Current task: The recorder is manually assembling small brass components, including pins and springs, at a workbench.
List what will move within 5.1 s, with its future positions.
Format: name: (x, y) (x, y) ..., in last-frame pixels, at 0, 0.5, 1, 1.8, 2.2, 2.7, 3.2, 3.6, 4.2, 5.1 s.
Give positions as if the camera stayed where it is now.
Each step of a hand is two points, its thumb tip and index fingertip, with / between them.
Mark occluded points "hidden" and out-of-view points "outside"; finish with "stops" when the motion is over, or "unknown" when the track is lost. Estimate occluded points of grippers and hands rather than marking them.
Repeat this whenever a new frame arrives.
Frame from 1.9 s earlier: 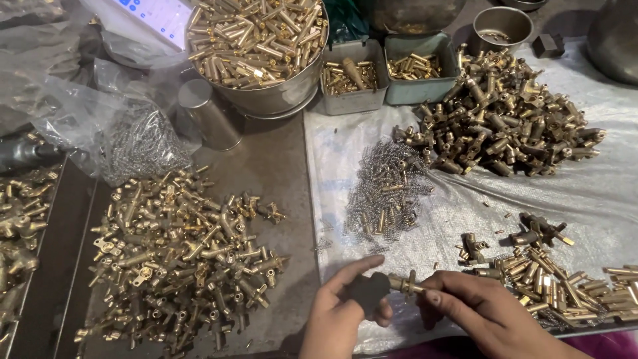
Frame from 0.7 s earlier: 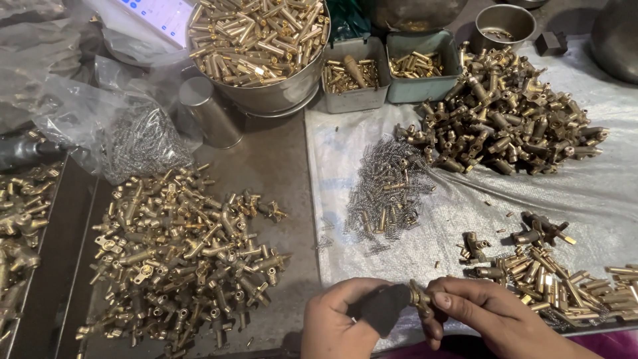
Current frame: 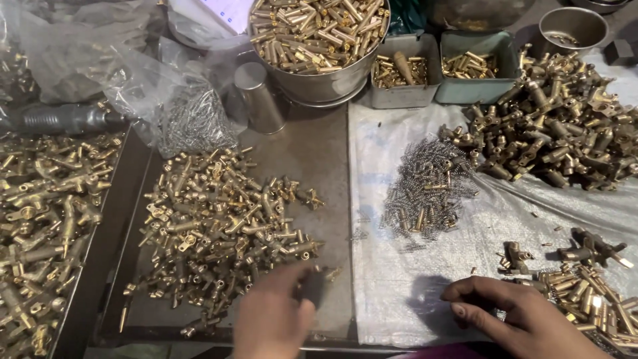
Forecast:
brass valve body with stem: hidden hidden hidden (434, 317) (442, 296) (445, 293) (442, 294) hidden hidden hidden
brass valve body with stem: hidden hidden hidden hidden hidden hidden hidden hidden (241, 228) (429, 324)
left hand: (306, 303)/(304, 266) (183, 278)/(178, 244) (216, 268)/(212, 242) (435, 275)/(437, 289) (428, 315)/(431, 275) (433, 311)/(442, 286) (426, 313)/(439, 288) (236, 273)/(233, 236) (204, 249)/(210, 214) (426, 279)/(448, 286)
right hand: (462, 313)/(452, 303) (461, 315)/(452, 305) (460, 314)/(451, 304) (454, 317)/(443, 305) (474, 294)/(459, 292) (478, 288)/(467, 299) (475, 291)/(464, 300) (472, 292)/(461, 292) (467, 302)/(459, 300) (456, 317)/(442, 309)

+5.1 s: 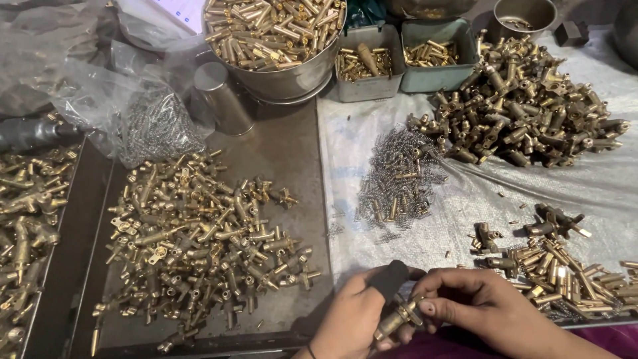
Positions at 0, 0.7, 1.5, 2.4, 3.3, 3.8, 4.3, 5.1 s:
brass valve body with stem: (401, 317) (400, 319) (281, 310) (270, 313) stops
brass valve body with stem: hidden hidden hidden hidden (363, 288) (400, 299) hidden hidden
left hand: (397, 272)/(419, 277) (396, 277)/(418, 282) (277, 340)/(287, 297) (211, 245)/(202, 206) (350, 277)/(368, 270) (384, 289)/(406, 272) (296, 301)/(316, 264) (240, 225)/(229, 199)
right hand: (428, 306)/(416, 300) (426, 307)/(412, 315) (433, 291)/(424, 285) (433, 291)/(424, 284) (425, 299)/(410, 268) (428, 295)/(412, 282) (432, 290)/(424, 283) (439, 290)/(430, 284)

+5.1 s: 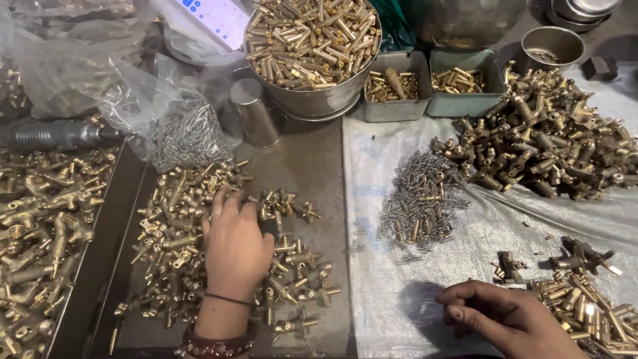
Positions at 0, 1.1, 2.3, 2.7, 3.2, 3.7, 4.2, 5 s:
brass valve body with stem: hidden hidden hidden hidden (316, 285) (412, 313) (416, 314) hidden
left hand: (264, 235)/(254, 208) (397, 294)/(401, 293) (217, 289)/(214, 248) (252, 291)/(253, 241) (285, 301)/(293, 271) (379, 303)/(384, 309) (390, 308)/(387, 317) (306, 291)/(316, 267)
right hand: (459, 312)/(450, 305) (454, 317)/(443, 319) (451, 314)/(442, 309) (451, 316)/(443, 311) (454, 319)/(443, 311) (446, 327)/(434, 325) (445, 324)/(433, 323) (565, 294)/(564, 288)

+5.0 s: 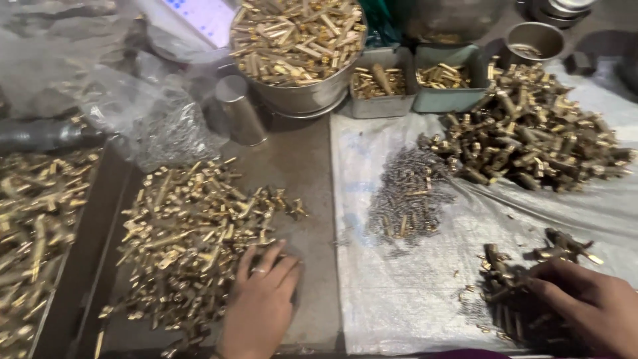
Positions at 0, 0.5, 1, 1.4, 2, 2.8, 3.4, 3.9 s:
handful of flanged brass valve bodies: (496, 267) (496, 267) (496, 267) (496, 267) (442, 243) (398, 284) (435, 221) (464, 262)
left hand: (289, 290)/(299, 265) (295, 313)/(311, 276) (311, 300)/(330, 259) (408, 269)/(439, 237) (452, 256)/(458, 241) (438, 291)/(425, 280) (458, 223)/(461, 206) (483, 268)/(485, 247)
right hand: (540, 284)/(539, 278) (585, 296)/(573, 289) (615, 234)/(618, 222) (526, 254)/(516, 223) (522, 303)/(502, 259) (568, 254)/(562, 230) (477, 299)/(461, 282) (498, 254)/(491, 239)

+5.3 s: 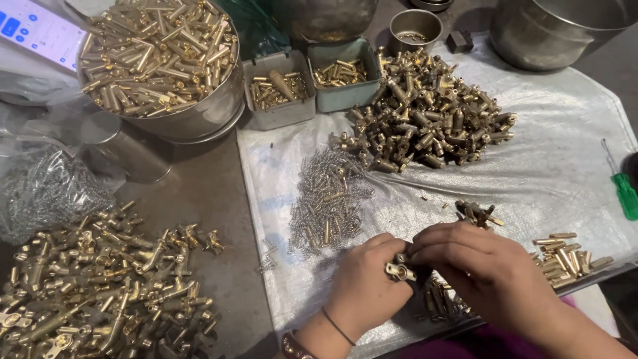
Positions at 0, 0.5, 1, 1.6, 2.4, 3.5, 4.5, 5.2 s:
handful of flanged brass valve bodies: (400, 269) (368, 232) (384, 248) (380, 239) (412, 259) (384, 259) (379, 247) (387, 253)
left hand: (403, 278)/(410, 253) (389, 244)/(393, 225) (406, 253)/(404, 233) (409, 257)/(404, 246) (411, 281)/(421, 261) (382, 236)/(400, 259) (368, 223)/(395, 252) (364, 225)/(393, 245)
right hand: (430, 272)/(421, 260) (419, 278)/(417, 261) (439, 250)/(436, 231) (548, 227)/(544, 215) (434, 242)/(424, 235) (425, 260)/(428, 243) (549, 252)/(553, 238) (408, 247)/(402, 248)

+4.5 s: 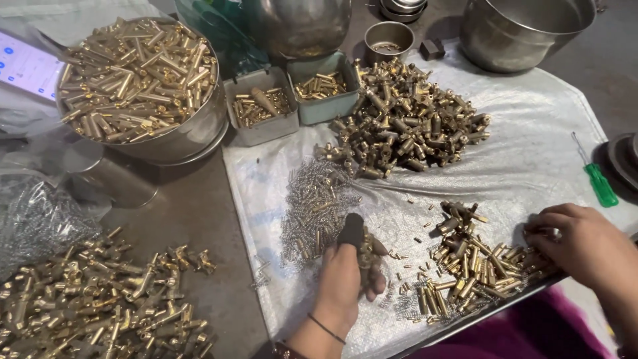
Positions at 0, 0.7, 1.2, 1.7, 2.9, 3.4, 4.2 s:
handful of flanged brass valve bodies: (368, 254) (382, 261) (376, 248) (358, 252) (345, 230) (351, 236) (359, 239)
left hand: (356, 231)/(384, 258) (352, 233)/(382, 251) (386, 250)/(390, 241) (349, 241)/(362, 231) (356, 238)/(354, 225) (344, 233)/(352, 224) (349, 240)/(359, 232)
right hand: (532, 244)/(535, 230) (396, 251)/(391, 253) (403, 255)/(397, 245) (395, 265)/(393, 251) (402, 291)/(388, 273) (393, 312)/(377, 299) (388, 268)/(385, 254)

